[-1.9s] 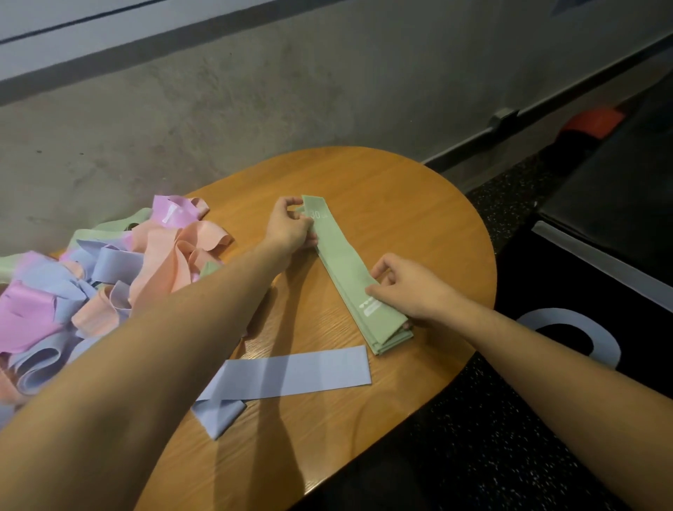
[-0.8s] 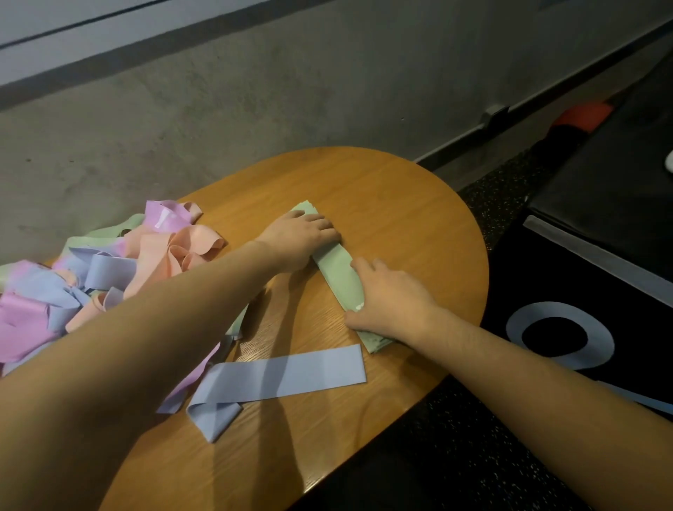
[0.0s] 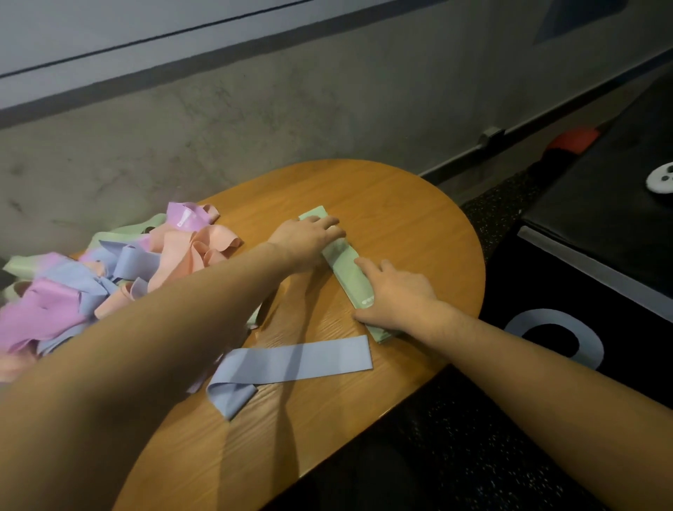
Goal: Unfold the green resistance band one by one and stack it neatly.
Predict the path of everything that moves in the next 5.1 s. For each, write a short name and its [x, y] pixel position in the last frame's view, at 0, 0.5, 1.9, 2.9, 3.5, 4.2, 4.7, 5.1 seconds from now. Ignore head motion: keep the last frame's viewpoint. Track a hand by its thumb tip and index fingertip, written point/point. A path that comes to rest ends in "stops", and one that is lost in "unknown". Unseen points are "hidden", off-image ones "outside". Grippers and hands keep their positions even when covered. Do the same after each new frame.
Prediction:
green resistance band: [256, 314] [256, 314] [228, 316] [198, 327] [194, 396] [144, 351] [116, 381] [101, 384]
left hand: [316, 247]/[346, 226] [232, 315]/[235, 295] [208, 336]/[213, 304] [194, 347]/[183, 309] [132, 350]/[127, 335] [121, 362]/[130, 357] [88, 328]/[79, 328] [84, 325]/[79, 297]
right hand: [351, 309]/[358, 257] [287, 302]/[281, 277] [236, 330]/[234, 321] [189, 333]/[171, 320] [202, 306]/[209, 306] [130, 272]/[120, 274] [109, 294]/[80, 311] [84, 290]/[52, 290]

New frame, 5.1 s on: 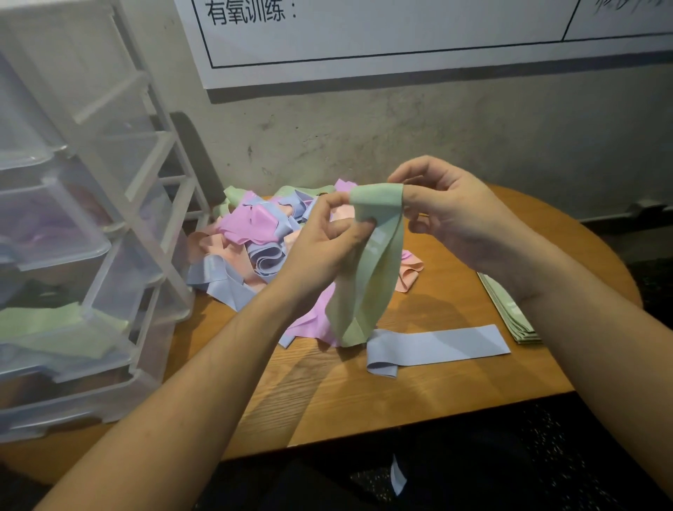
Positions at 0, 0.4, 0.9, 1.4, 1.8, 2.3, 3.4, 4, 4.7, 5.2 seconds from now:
green resistance band: [370, 263] [361, 243] [360, 224] [414, 232] [476, 239] [493, 267] [490, 283] [489, 260] stops
left hand: [371, 221]/[365, 204] [357, 191]/[360, 196] [331, 172]/[339, 168] [372, 182]/[377, 183] [433, 187]/[434, 189] [467, 207]/[462, 204] [472, 221]/[468, 211] [368, 242]/[377, 237] [287, 244]/[286, 233] [301, 221]/[296, 203]
right hand: [392, 196]/[389, 186] [383, 185]/[377, 190] [381, 257]/[389, 231] [455, 245]/[455, 237] [525, 275]/[520, 255] [539, 296]/[529, 274] [529, 298]/[518, 281] [444, 264]/[435, 255] [318, 244]/[307, 232] [318, 199]/[310, 182]

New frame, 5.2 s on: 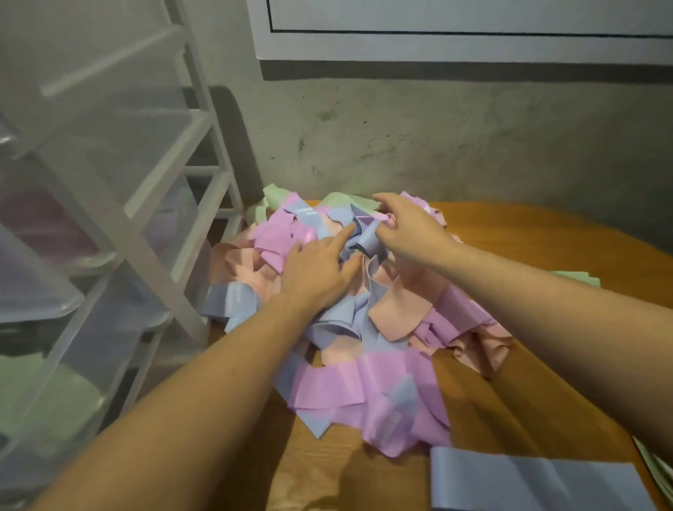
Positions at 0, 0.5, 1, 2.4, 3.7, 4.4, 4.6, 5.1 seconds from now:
green resistance band: [349, 201] [362, 201] [387, 219] [410, 317] [451, 315] [500, 334] [496, 330] [473, 298]
left hand: [357, 250]/[353, 223] [347, 252]/[337, 220] [364, 272]/[363, 233] [381, 331]/[379, 307] [451, 313]/[486, 310] [492, 256]/[524, 276] [523, 272]/[542, 268] [490, 242]/[528, 258]
right hand: [384, 224]/[375, 198] [367, 238]/[377, 214] [393, 261]/[389, 262] [434, 348]/[435, 343] [502, 299]/[503, 277] [555, 249]/[535, 239] [550, 247]/[525, 242] [583, 307]/[530, 307]

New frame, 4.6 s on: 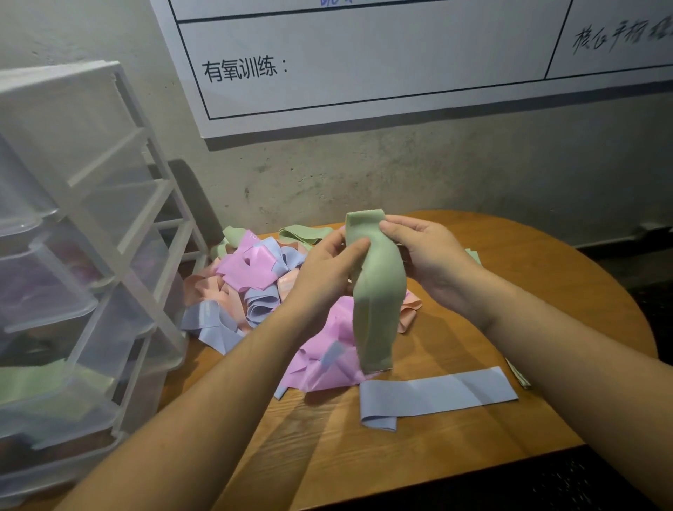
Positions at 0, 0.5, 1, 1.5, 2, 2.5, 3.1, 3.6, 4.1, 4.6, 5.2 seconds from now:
green resistance band: [376, 287] [363, 272] [382, 278] [409, 281] [470, 291] [481, 302] [463, 324] [462, 324] [462, 327] [485, 278] [485, 278]
left hand: [366, 241]/[375, 237] [352, 230]/[378, 235] [363, 236]/[377, 226] [393, 233]/[404, 234] [445, 230]/[447, 229] [475, 237]/[471, 232] [470, 254]/[473, 245] [467, 262]/[479, 243] [469, 290]/[501, 283] [471, 297]/[476, 280] [321, 310]/[326, 292]
right hand: [379, 225]/[368, 225] [397, 253]/[384, 264] [408, 277]/[406, 274] [460, 293]/[445, 303] [548, 297]/[533, 300] [553, 317]/[550, 313] [529, 343]/[527, 326] [528, 341]/[523, 325] [524, 344]/[516, 326] [528, 328]/[521, 309] [421, 326]/[413, 313]

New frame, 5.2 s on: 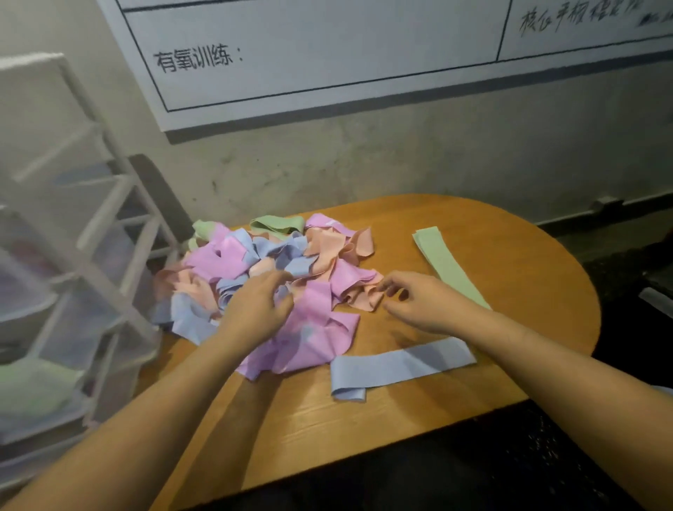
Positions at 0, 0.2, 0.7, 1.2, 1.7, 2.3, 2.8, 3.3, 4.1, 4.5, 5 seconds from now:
green resistance band: [278, 223] [278, 223] [278, 223] [271, 225] [276, 233] [293, 247] [308, 264] [327, 280] [327, 267] [323, 267] [338, 264]
left hand: [289, 294]/[293, 276] [259, 303]/[260, 291] [253, 256]/[253, 243] [261, 246]/[251, 237] [251, 258]/[244, 273] [252, 268]/[267, 263] [273, 286]/[274, 275] [325, 297]/[306, 297] [291, 274]/[293, 272] [270, 243]/[269, 238] [271, 254]/[277, 261]
right hand: [383, 301]/[376, 290] [351, 298]/[343, 293] [300, 255]/[290, 253] [279, 228]/[271, 222] [287, 234]/[281, 231] [296, 257]/[298, 263] [313, 271]/[290, 253] [346, 269]/[328, 265] [359, 241]/[350, 251] [360, 258]/[365, 244] [393, 220]/[386, 224]

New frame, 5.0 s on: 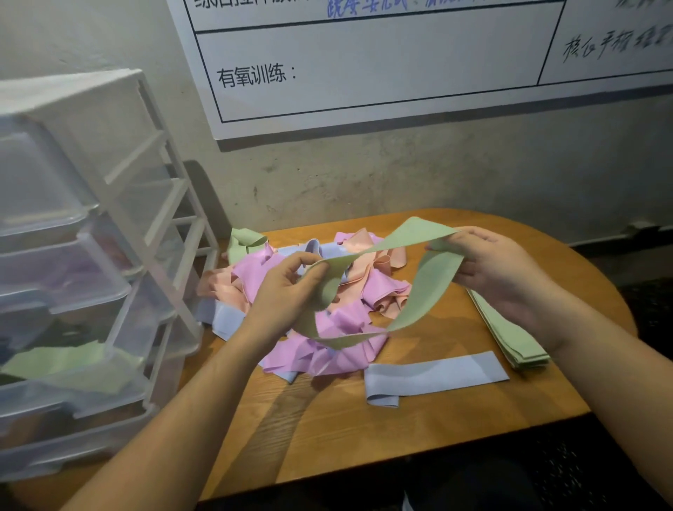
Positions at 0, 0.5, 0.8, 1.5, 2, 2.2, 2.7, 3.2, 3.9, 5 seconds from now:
green resistance band: [379, 274] [371, 282] [369, 319] [365, 312] [376, 310] [380, 306] [395, 291] [351, 258] [415, 256] [492, 300]
left hand: [324, 261]/[329, 268] [297, 272]/[299, 277] [305, 279]/[309, 281] [300, 314]/[307, 311] [290, 333]/[318, 320] [304, 340]/[333, 333] [394, 287]/[395, 267] [334, 220]/[341, 221] [379, 210]/[376, 203] [464, 246]/[459, 240]
right hand: [442, 236]/[432, 239] [433, 260]/[420, 263] [455, 273]/[450, 245] [424, 279]/[419, 277] [426, 248]/[441, 267] [411, 238]/[430, 254] [374, 245]/[387, 252] [370, 290]/[363, 278] [446, 285]/[441, 292] [517, 329]/[514, 320]

